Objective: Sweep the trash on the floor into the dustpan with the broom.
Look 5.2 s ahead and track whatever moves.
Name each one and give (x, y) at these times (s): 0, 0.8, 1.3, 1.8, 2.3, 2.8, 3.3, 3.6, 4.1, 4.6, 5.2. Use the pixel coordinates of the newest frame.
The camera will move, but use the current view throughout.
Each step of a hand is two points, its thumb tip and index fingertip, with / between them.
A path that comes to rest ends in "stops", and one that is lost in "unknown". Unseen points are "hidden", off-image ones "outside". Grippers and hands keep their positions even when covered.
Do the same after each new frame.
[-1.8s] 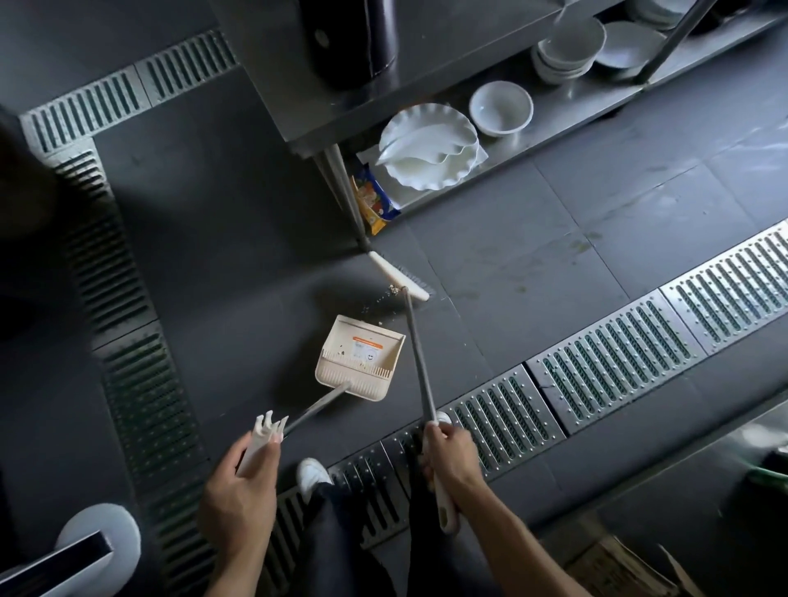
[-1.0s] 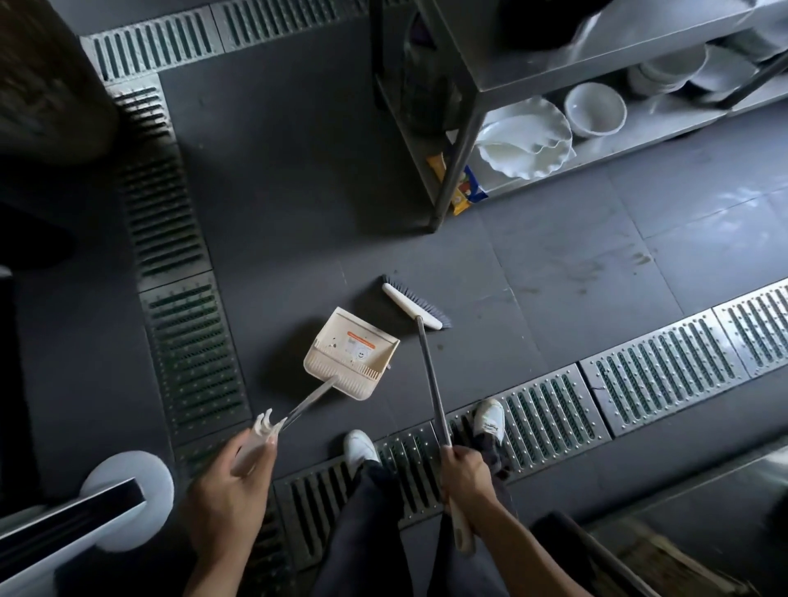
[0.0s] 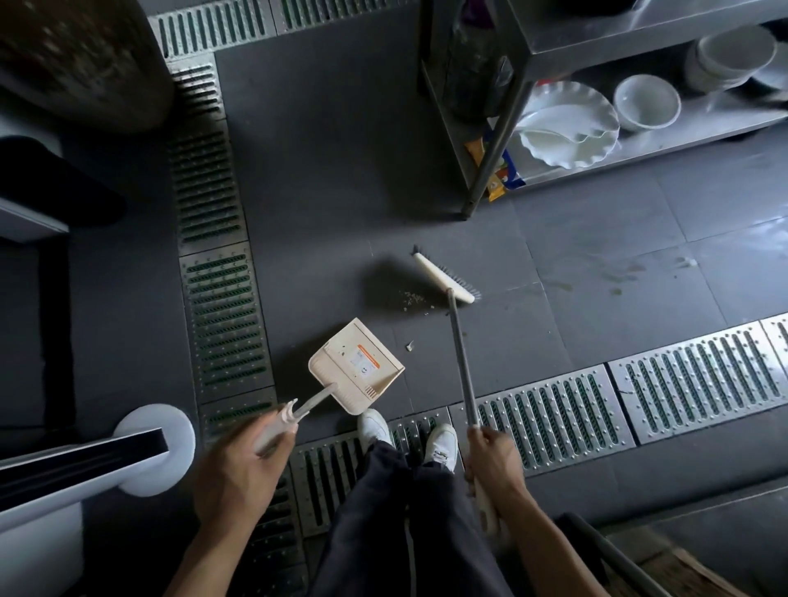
cream broom with metal handle: (447, 279) (372, 319) (370, 308) (325, 345) (306, 300) (284, 330) (221, 321) (251, 274) (217, 362) (269, 336) (477, 389)
cream long-handled dustpan: (356, 366) (346, 362) (299, 375) (264, 387) (242, 396) (209, 394) (180, 388) (153, 405) (155, 417) (190, 391) (345, 385)
left hand: (291, 438)/(285, 421) (286, 375)/(278, 368) (235, 404)/(226, 391) (210, 418)/(200, 401) (184, 434)/(174, 419) (150, 428)/(145, 419) (122, 433)/(114, 422) (78, 475)/(63, 467) (92, 470)/(85, 463) (129, 450)/(125, 437) (305, 396)/(301, 378)
right hand: (475, 431)/(468, 454) (425, 454)/(419, 472) (410, 474)/(399, 501) (348, 501)/(339, 525) (353, 465)/(347, 491) (317, 462)/(312, 479) (297, 457)/(298, 481) (302, 381)/(298, 400) (302, 483)/(298, 502) (348, 497)/(340, 528) (457, 528)/(443, 550)

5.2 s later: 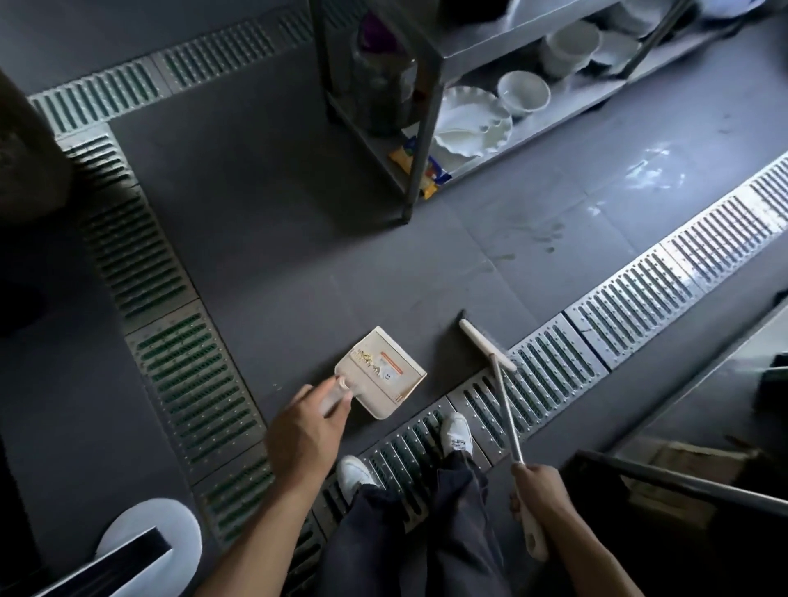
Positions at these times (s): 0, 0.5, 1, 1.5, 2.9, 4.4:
cream broom with metal handle: (489, 346) (442, 336) (574, 281) (528, 303) (406, 308) (520, 183)
cream long-handled dustpan: (380, 372) (415, 358) (489, 323) (515, 315) (400, 336) (530, 281)
left hand: (347, 393)/(337, 379) (389, 374)/(378, 359) (458, 337)/(450, 317) (482, 316)/(475, 296) (363, 360)/(353, 348) (458, 325)/(438, 308)
right hand: (514, 472)/(510, 495) (507, 512)/(509, 540) (573, 392)/(562, 407) (551, 431)/(554, 452) (493, 442)/(505, 467) (620, 412)/(632, 442)

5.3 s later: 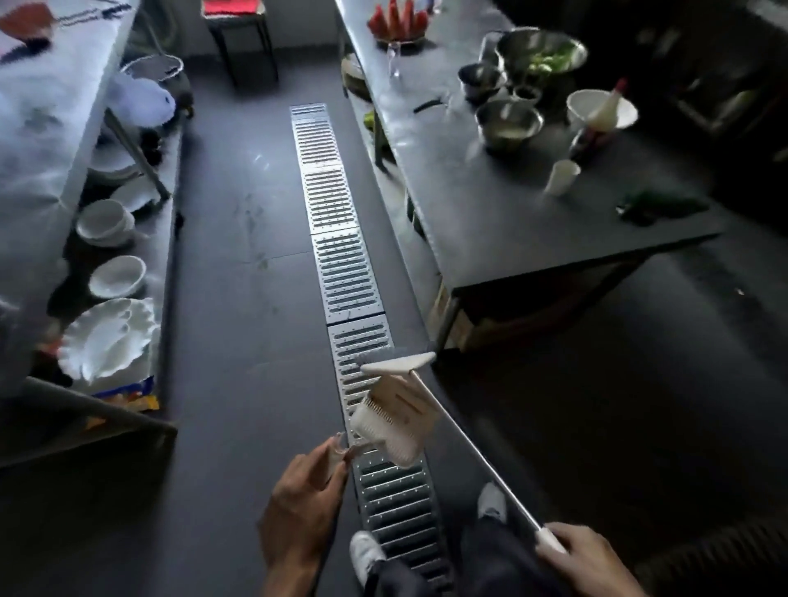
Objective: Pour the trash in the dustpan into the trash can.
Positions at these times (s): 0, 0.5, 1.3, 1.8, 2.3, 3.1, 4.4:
cream broom with metal handle: (404, 364) (640, 385) outside outside outside outside outside
cream long-handled dustpan: (395, 417) (648, 410) outside outside outside outside outside
left hand: (351, 457)/(339, 431) (606, 429)/(583, 410) outside outside outside outside outside
right hand: (535, 549)/(536, 555) (739, 596)/outside outside outside outside outside outside

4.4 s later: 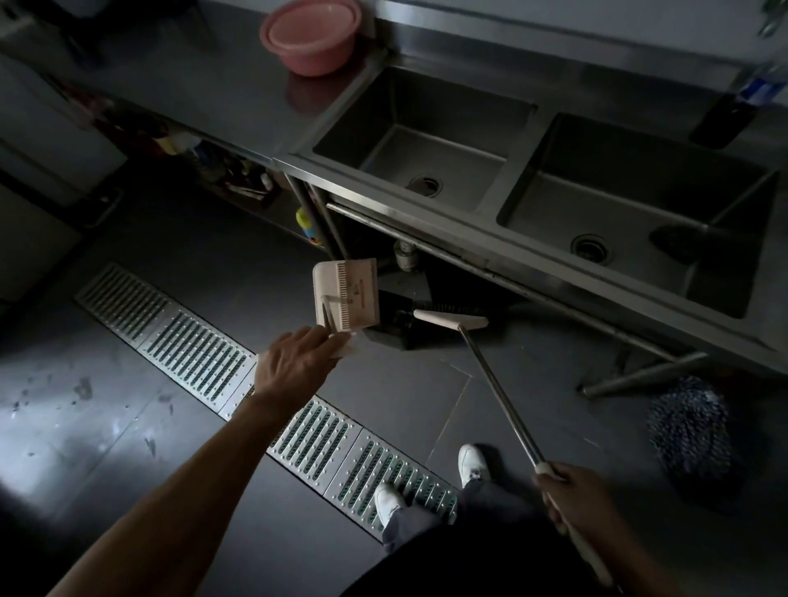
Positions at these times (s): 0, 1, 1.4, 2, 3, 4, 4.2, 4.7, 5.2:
cream broom with metal handle: (453, 320) (465, 319) (469, 316) (477, 314) (491, 321) (512, 331) (516, 333) (524, 335) (521, 330)
cream long-handled dustpan: (346, 294) (363, 287) (366, 282) (378, 282) (391, 290) (394, 282) (400, 297) (411, 299) (417, 318)
left hand: (330, 360)/(341, 333) (357, 356)/(377, 343) (360, 344)/(375, 329) (374, 333)/(376, 315) (380, 360)/(392, 345) (379, 393)/(401, 373) (376, 402)/(398, 382) (390, 383)/(405, 364) (377, 336)/(361, 333)
right hand: (540, 484)/(543, 495) (542, 483)/(546, 490) (547, 476)/(549, 482) (553, 469)/(554, 475) (566, 471)/(570, 479) (591, 473)/(600, 481) (596, 476)/(603, 485) (602, 476)/(608, 489) (594, 462)/(599, 479)

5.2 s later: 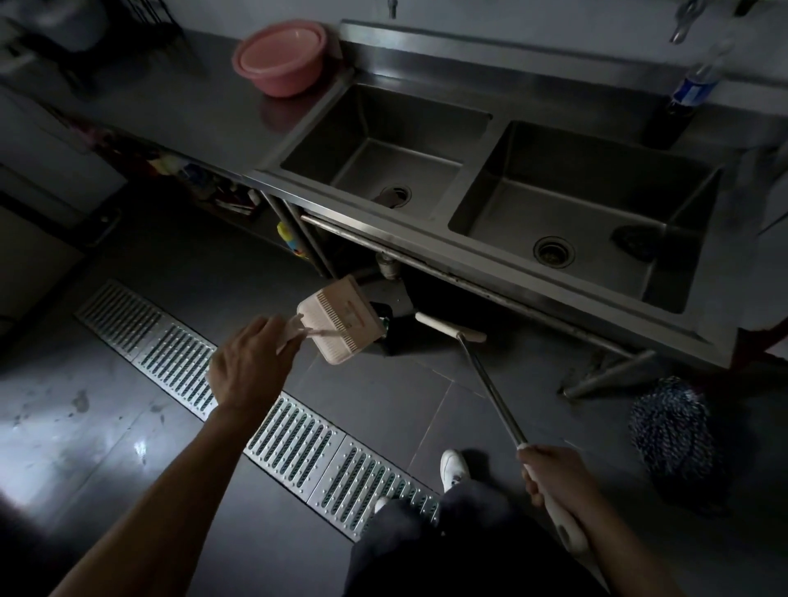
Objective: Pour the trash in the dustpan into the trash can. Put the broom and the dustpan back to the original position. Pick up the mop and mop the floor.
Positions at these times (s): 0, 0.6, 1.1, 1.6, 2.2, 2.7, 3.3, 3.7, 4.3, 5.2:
cream broom with metal handle: (453, 329) (422, 360) (431, 495) (588, 591) outside (740, 464) (639, 388) (626, 383) (656, 366) (656, 366)
cream long-handled dustpan: (341, 319) (413, 374) (467, 469) (495, 513) (542, 499) (553, 432) (517, 412) (514, 408) (520, 413) (520, 413)
string mop with red handle: (674, 431) (674, 431) (674, 431) (674, 431) (674, 431) (674, 431) (674, 431) (674, 431) (674, 431) outside
left hand: (300, 337)/(286, 334) (325, 436)/(316, 423) (427, 470)/(419, 444) (616, 512)/(573, 475) outside (692, 422)/(653, 410) (608, 351)/(567, 350) (569, 359)/(538, 336) (593, 364)/(558, 346) outside
right hand: (520, 455)/(521, 470) (448, 468)/(435, 469) (448, 466)/(446, 453) (630, 504)/(642, 485) outside outside (780, 439)/(777, 438) (784, 435)/(780, 429) outside outside

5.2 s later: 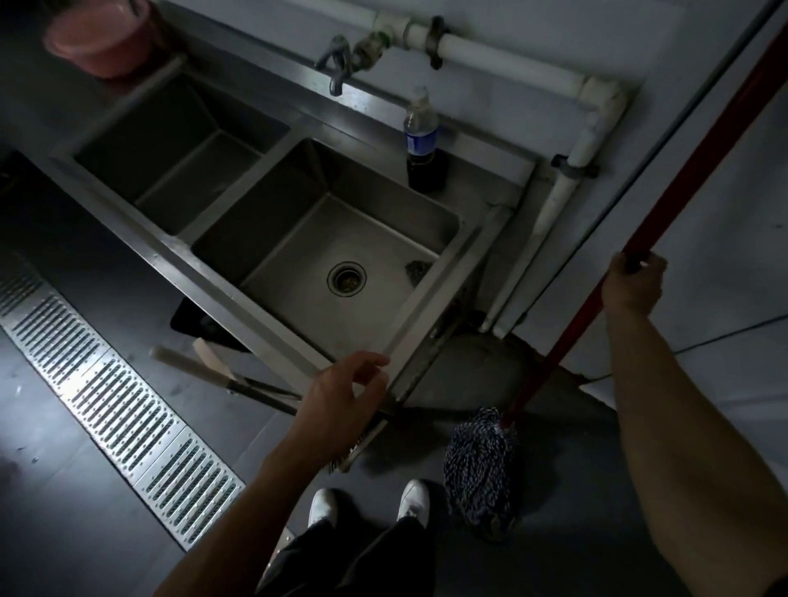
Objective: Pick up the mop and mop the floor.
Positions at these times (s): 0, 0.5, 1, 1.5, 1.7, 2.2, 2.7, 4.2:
string mop with red handle: (486, 458) (475, 478) (397, 543) outside outside outside outside outside
left hand: (380, 375)/(387, 359) (394, 345)/(410, 333) (251, 579)/(291, 542) outside outside outside unknown
right hand: (622, 255)/(635, 257) (466, 358)/(475, 357) (323, 529)/(330, 535) outside outside outside outside outside

